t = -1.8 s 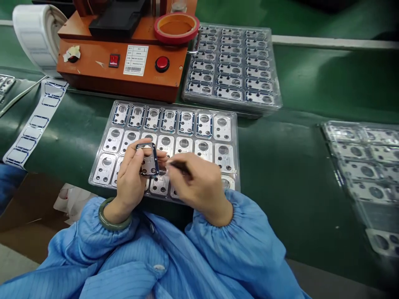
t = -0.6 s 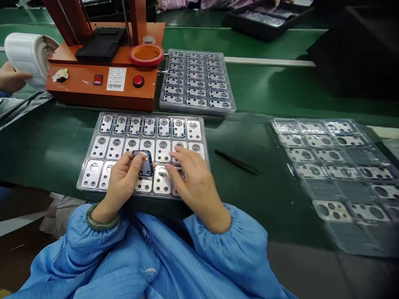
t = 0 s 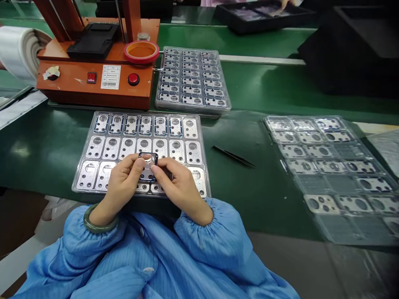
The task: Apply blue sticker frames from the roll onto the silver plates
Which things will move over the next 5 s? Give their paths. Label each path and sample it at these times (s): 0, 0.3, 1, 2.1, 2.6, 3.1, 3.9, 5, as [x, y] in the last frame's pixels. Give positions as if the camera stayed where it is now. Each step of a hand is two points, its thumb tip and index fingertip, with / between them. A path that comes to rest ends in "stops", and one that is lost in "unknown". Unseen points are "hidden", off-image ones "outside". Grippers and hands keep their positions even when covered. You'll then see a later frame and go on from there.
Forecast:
silver plate with blue frame: [148, 167] [151, 168] [189, 127] [192, 125] stops
left hand: [143, 159]/[148, 158] [142, 160]/[150, 161] [142, 163]/[151, 165] [108, 227]/[108, 232] [118, 185]/[116, 182] [121, 211]/[122, 211] [71, 151]/[73, 147] [18, 143]/[6, 141]
right hand: [153, 168]/[153, 171] [156, 167]/[156, 170] [192, 124]/[195, 129] unknown

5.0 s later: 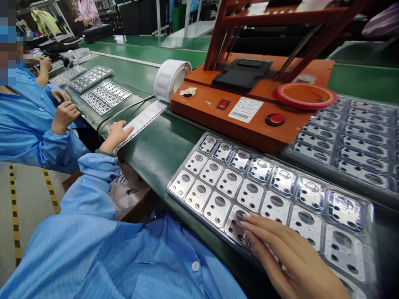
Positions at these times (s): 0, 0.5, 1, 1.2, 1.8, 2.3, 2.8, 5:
left hand: [132, 128]/[126, 123] [162, 113]/[147, 107] [157, 107]/[154, 105] [160, 105]/[156, 103] [159, 103]/[160, 104] stops

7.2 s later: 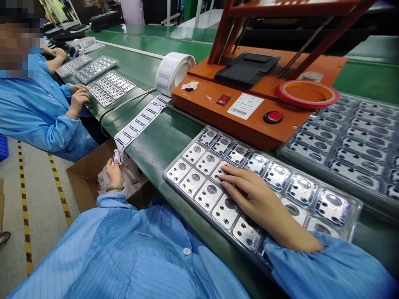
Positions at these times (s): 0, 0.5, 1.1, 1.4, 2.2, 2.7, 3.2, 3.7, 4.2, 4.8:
blue sticker frame: [117, 156] [117, 157] [103, 159] [145, 146] [231, 176] [254, 186] [352, 256] [341, 255] stops
left hand: [114, 157]/[113, 157] [113, 162]/[111, 160] [102, 155]/[101, 153] [139, 152]/[141, 151] [211, 174]/[216, 169] [239, 188]/[236, 182] [320, 238]/[312, 241] [322, 247]/[318, 248] [326, 250]/[323, 252] [326, 250]/[323, 251]
right hand: [225, 184]/[218, 178] [224, 184]/[217, 178] [224, 185]/[216, 179] [227, 185]/[220, 176] [245, 185]/[244, 191] [265, 204]/[266, 211] [371, 274]/[359, 280] [354, 268]/[348, 281] [351, 269]/[352, 286] [352, 269]/[354, 287]

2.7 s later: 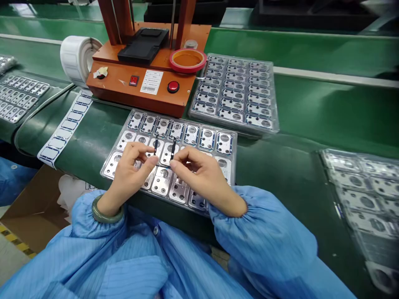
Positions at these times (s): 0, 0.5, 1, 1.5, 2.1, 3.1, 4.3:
blue sticker frame: [164, 150] [226, 171] stops
left hand: [155, 157]/[154, 152] [211, 168]/[208, 173] [219, 173]/[217, 174] [220, 174]/[219, 175] [220, 173]/[219, 175] [218, 173]/[218, 175] [217, 174]/[216, 173]
right hand: [172, 162]/[174, 167] [233, 177]/[233, 184] [233, 177]/[233, 186] [232, 178]/[235, 188] [233, 178]/[236, 188] [232, 179]/[234, 187] [231, 180]/[232, 187]

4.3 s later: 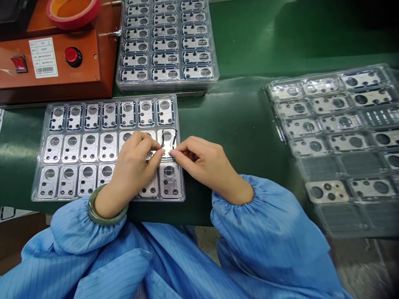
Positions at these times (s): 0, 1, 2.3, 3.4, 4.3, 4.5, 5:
silver plate: [167, 144] [171, 131] [168, 139] [169, 142] [171, 143] [171, 146] [173, 160]
blue sticker frame: [168, 144] [173, 133] [169, 142] [169, 144] [170, 145] [170, 147] [172, 161]
left hand: [160, 150]/[159, 150] [163, 152]/[161, 142] [165, 151]/[163, 144] [167, 156]/[165, 151] [169, 158]/[168, 151] [166, 152]/[166, 154] [164, 155]/[167, 159]
right hand: [174, 151]/[177, 158] [176, 146]/[182, 146] [176, 154]/[177, 157] [184, 153]/[180, 145] [180, 149]/[179, 154] [178, 150]/[181, 160] [176, 153]/[183, 164]

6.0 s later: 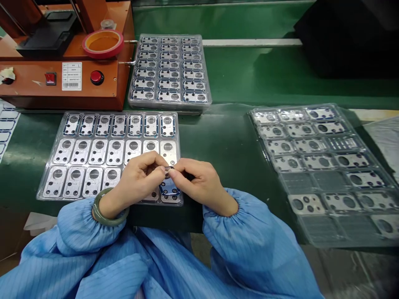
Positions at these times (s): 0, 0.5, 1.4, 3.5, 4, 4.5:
silver plate: [170, 181] [173, 170] [167, 161] [173, 147] stops
blue sticker frame: [170, 181] [173, 170] [167, 161] [173, 147] stops
left hand: [164, 168]/[167, 174] [162, 155]/[167, 155] [156, 149]/[160, 143] outside outside outside
right hand: [170, 170]/[175, 182] [177, 160]/[181, 173] [172, 161]/[175, 167] unknown

